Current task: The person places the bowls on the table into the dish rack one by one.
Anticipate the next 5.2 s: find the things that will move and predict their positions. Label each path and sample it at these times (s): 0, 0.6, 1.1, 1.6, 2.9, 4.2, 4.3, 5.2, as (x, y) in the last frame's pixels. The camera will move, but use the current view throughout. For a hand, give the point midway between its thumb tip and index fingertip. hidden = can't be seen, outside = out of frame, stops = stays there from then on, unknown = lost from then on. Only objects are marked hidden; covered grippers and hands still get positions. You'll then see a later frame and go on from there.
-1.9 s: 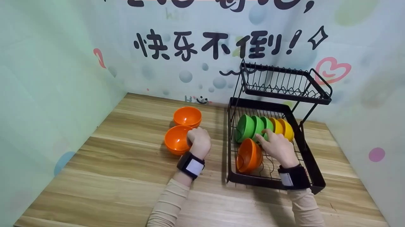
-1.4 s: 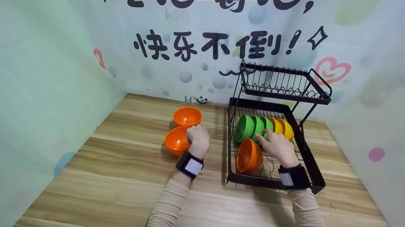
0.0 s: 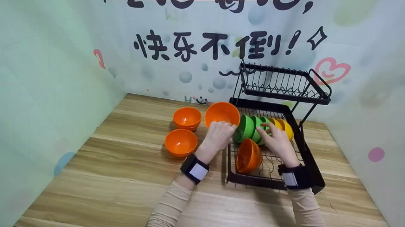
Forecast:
orange plastic bowl: (222, 115) (242, 117) (249, 120) (252, 120) (263, 125) (271, 144) (271, 145) (266, 157)
left hand: (229, 127) (242, 132) (246, 134) (248, 134) (217, 131) (199, 135) stops
right hand: (257, 121) (258, 116) (258, 115) (261, 114) (272, 115) (275, 127) (273, 130) (264, 141)

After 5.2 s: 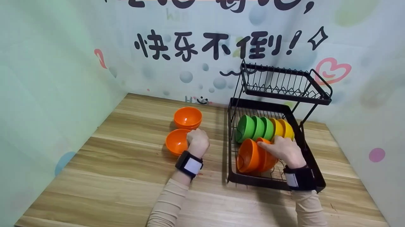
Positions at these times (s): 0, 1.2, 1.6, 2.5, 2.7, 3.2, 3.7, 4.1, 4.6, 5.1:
orange plastic bowl: (178, 142) (178, 142) (177, 143) (180, 142) (181, 141) (190, 129) (208, 118) (225, 115) (240, 119) (246, 121)
left hand: (200, 135) (200, 136) (200, 135) (202, 133) (203, 132) (208, 127) (219, 124) (229, 127) (241, 133) (246, 135)
right hand: (265, 141) (263, 141) (261, 140) (262, 137) (262, 135) (264, 128) (264, 122) (262, 120) (258, 119) (258, 118)

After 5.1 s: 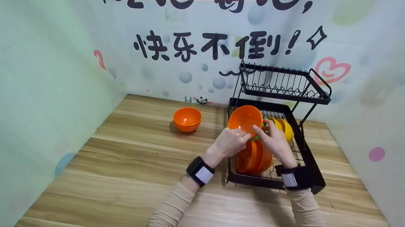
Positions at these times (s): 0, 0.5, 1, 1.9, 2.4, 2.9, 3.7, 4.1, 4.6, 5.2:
orange plastic bowl: (246, 120) (247, 122) (250, 123) (257, 123) (260, 123) (272, 126) (284, 143) (281, 152) (278, 158) (275, 159)
left hand: (246, 135) (248, 136) (244, 134) (216, 119) (201, 118) (192, 122) stops
right hand: (257, 117) (257, 116) (259, 116) (267, 114) (270, 114) (282, 114) (287, 127) (280, 136) (276, 143) (272, 142)

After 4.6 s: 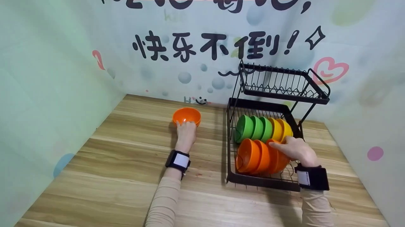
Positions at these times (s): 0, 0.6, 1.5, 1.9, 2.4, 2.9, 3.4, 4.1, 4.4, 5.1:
orange plastic bowl: (187, 116) (186, 116) (188, 117) (197, 121) (203, 124) (210, 122) (221, 117) (242, 121) (248, 122) (256, 125)
left hand: (191, 123) (191, 123) (193, 125) (200, 131) (204, 132) (209, 130) (221, 129) (238, 135) (244, 137) (250, 139)
right hand: (275, 142) (271, 142) (272, 139) (272, 138) (272, 138) (273, 130) (272, 121) (263, 115) stops

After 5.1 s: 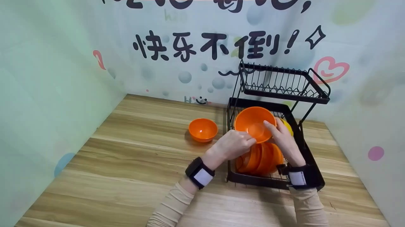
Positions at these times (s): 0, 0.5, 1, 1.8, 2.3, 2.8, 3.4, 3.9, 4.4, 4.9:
orange plastic bowl: (256, 124) (258, 123) (265, 123) (281, 124) (290, 129) (292, 134) (291, 146) (289, 156) (285, 158) (285, 159)
left hand: (250, 138) (252, 135) (249, 129) (219, 124) (208, 131) stops
right hand: (263, 114) (266, 113) (274, 112) (294, 112) (303, 114) (302, 117) (293, 127) (285, 137) (280, 136) (279, 139)

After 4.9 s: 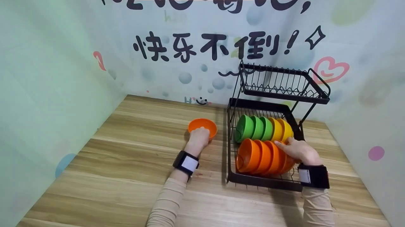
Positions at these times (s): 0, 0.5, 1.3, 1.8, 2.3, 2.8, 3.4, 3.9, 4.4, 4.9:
orange plastic bowl: (203, 127) (203, 127) (203, 128) (212, 133) (219, 123) (237, 118) (252, 123) (260, 126) (263, 125) (270, 126)
left hand: (206, 134) (207, 134) (208, 134) (210, 134) (217, 129) (231, 129) (243, 134) (250, 136) (252, 137) (253, 133)
right hand: (279, 139) (279, 140) (279, 134) (278, 133) (278, 127) (273, 118) (264, 118) (267, 117) (269, 116) (277, 115)

